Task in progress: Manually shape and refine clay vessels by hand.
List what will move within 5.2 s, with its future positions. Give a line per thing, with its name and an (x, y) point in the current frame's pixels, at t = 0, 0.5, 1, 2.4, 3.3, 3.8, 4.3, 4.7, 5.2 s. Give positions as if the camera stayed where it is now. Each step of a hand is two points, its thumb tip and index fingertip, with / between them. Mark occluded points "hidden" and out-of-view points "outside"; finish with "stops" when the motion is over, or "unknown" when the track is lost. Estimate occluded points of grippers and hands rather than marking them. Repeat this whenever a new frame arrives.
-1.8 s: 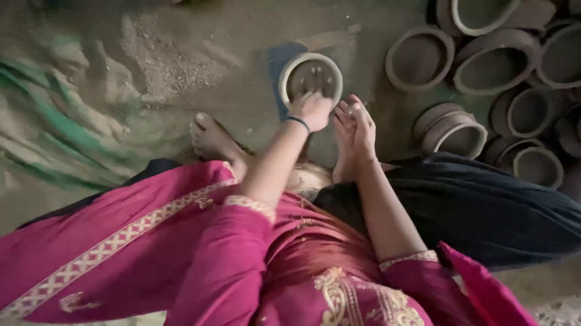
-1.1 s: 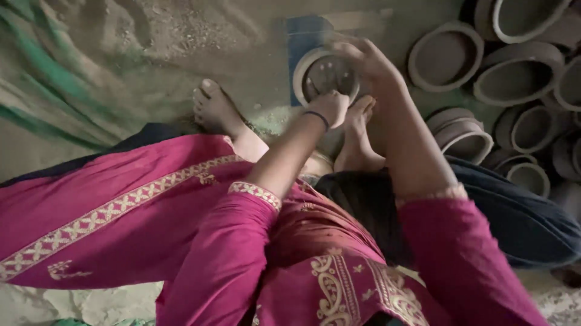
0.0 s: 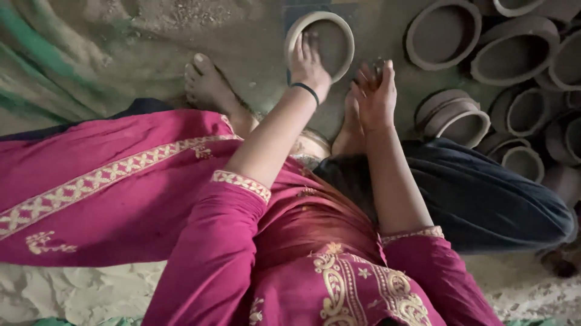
small grey clay bowl: (320, 47) (319, 56) (317, 63) (318, 52) (326, 61) (346, 38) (367, 88) (402, 181) (422, 183)
metal ring scraper: (376, 71) hidden hidden (378, 72) (360, 41) (366, 97) (459, 99) (435, 168) (434, 183)
left hand: (319, 83)/(315, 63) (342, 87)/(342, 73) (342, 80)/(342, 76) (297, 46)/(283, 28) (303, 55)/(297, 63) (329, 53)/(301, 32) (359, 61)/(349, 74) (351, 117)/(393, 146) (467, 187)/(407, 175)
right hand: (391, 68)/(376, 67) (364, 23)/(347, 11) (280, 53)/(274, 47) (395, 63)/(379, 68) (350, 49)/(362, 26) (379, 95)/(371, 86) (464, 110)/(466, 89) (409, 195)/(407, 154) (400, 198)/(418, 175)

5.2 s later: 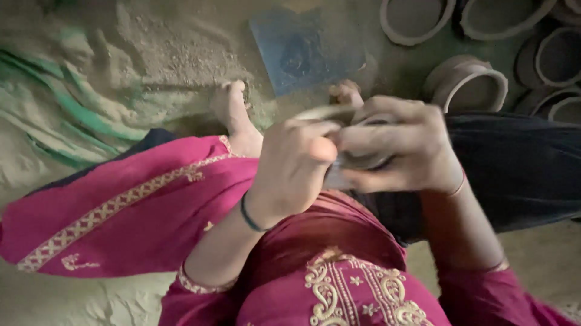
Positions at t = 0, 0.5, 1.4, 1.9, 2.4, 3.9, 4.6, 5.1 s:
small grey clay bowl: (340, 145) (352, 156) hidden hidden hidden hidden hidden hidden
metal ring scraper: (368, 145) (413, 116) (372, 76) (381, 101) hidden hidden hidden hidden
left hand: (317, 126)/(334, 142) (245, 95)/(316, 154) outside unknown
right hand: (342, 168)/(344, 140) (410, 141)/(411, 100) (396, 67)/(378, 50) (391, 105)/(382, 85) (485, 88)/(482, 81) (543, 134)/(567, 134) (572, 127)/outside (569, 148)/(567, 157)

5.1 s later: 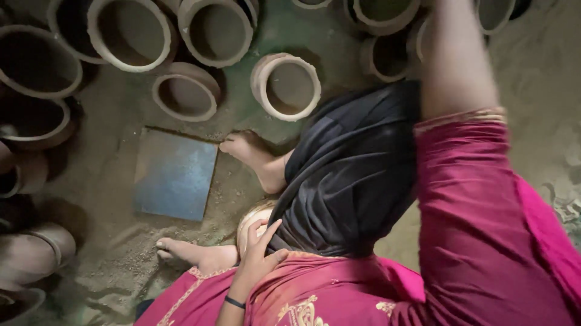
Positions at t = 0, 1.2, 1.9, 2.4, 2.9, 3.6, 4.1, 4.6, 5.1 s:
metal ring scraper: hidden (526, 12) (225, 242) (204, 322) (225, 284) (227, 321) (221, 289) (230, 313) (220, 279)
pinkish clay bowl with seam: hidden (553, 35) (213, 272) (206, 322) (225, 319) (232, 317) (233, 307) (226, 311) (230, 299)
left hand: (287, 252)/(277, 221) (242, 222)/(238, 211) (181, 275)/(191, 258) (190, 302)/(205, 285) (198, 305)/(185, 278) (221, 286)/(230, 273) (217, 275)/(230, 268) (211, 267)/(226, 266) (207, 275)/(216, 271)
right hand: outside (503, 20)/(528, 12) (221, 250)/(220, 229) outside/(193, 306) (225, 297)/(219, 267) outside/(211, 310) (231, 320)/(217, 303) outside/(213, 303) (227, 298)/(215, 277)

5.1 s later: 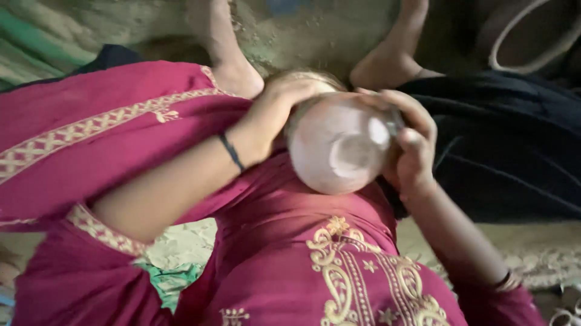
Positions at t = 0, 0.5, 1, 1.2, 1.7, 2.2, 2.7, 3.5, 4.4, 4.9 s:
metal ring scraper: (392, 122) (368, 150) (361, 131) (378, 132) (371, 141) (373, 139) (362, 133) (426, 108) (419, 137) (449, 66)
pinkish clay bowl with seam: (340, 143) (319, 144) (323, 147) (321, 133) (326, 137) (327, 125) (332, 122) (333, 93) (353, 151) (390, 99)
left hand: (317, 89)/(330, 97) (334, 89)/(335, 108) (333, 94)/(335, 98) (311, 81)/(327, 88) (326, 87)/(336, 97) (314, 76)/(328, 82) (293, 90)/(304, 83) (252, 98)/(309, 60) (361, 224)/(380, 199) (369, 155)/(378, 138)
right hand: (387, 151)/(366, 110) (345, 160)/(350, 117) (334, 162)/(322, 114) (377, 150)/(373, 83) (350, 161)/(343, 113) (361, 158)/(370, 81) (354, 146)/(359, 89) (432, 133)/(430, 58) (442, 148)/(399, 75) (455, 44)/(396, 11)

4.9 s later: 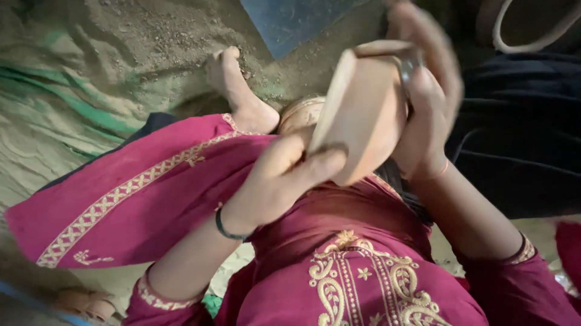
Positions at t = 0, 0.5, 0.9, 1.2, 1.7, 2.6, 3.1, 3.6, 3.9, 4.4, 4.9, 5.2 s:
metal ring scraper: (410, 72) (410, 79) (409, 85) (404, 167) (386, 178) (372, 134) (425, 75) (399, 175) (382, 175) (364, 138) (369, 186) (367, 174)
pinkish clay bowl with seam: (360, 113) (350, 108) (329, 99) (336, 108) (335, 119) (320, 90) (344, 95) (340, 103) (351, 114) (330, 102) (339, 121) (333, 120)
left hand: (343, 167)/(358, 149) (333, 135)/(338, 136) (267, 89)/(299, 71) (280, 105)/(305, 91) (274, 118)/(295, 102) (289, 121)/(309, 113) (268, 96)/(296, 76) (279, 101)/(307, 87) (288, 108)/(325, 92) (295, 111)/(330, 104) (280, 108)/(312, 92) (285, 117)/(317, 99)
right hand: (410, 53)/(349, 40) (394, 56)/(362, 49) (410, 110)/(427, 29) (373, 197)/(399, 122) (360, 178)/(374, 142) (371, 160)/(372, 78) (462, 54)/(389, 58) (389, 186)/(405, 119) (357, 199)/(387, 138) (347, 161)/(374, 95) (343, 198)/(365, 150) (341, 187)/(360, 131)

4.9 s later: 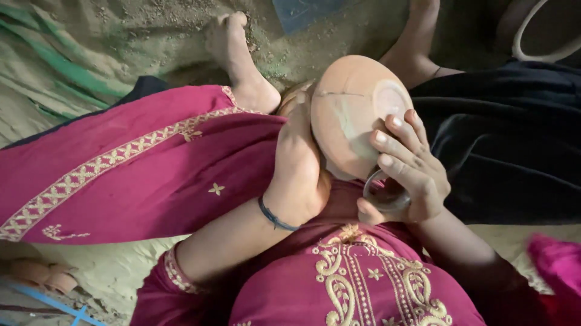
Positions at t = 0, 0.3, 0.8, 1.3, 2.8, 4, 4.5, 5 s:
metal ring scraper: (388, 190) (389, 178) (418, 166) (455, 152) (378, 169) (466, 79) (381, 153) (373, 142)
pinkish clay bowl with seam: (361, 118) (358, 116) (386, 118) (373, 107) (356, 95) (379, 111) (368, 110) (361, 109)
left hand: (298, 95)/(333, 82) (306, 106)/(338, 90) (358, 161)/(344, 160) (306, 80)/(336, 75) (302, 98)/(338, 83) (357, 124)/(348, 138) (343, 153)/(353, 114) (336, 106)/(352, 130)
right hand: (356, 199)/(389, 152) (358, 189)/(389, 131) (449, 67)/(398, 55) (440, 193)/(470, 100) (343, 156)/(391, 107) (421, 91)/(435, 42) (339, 151)/(394, 104) (339, 134)/(381, 94)

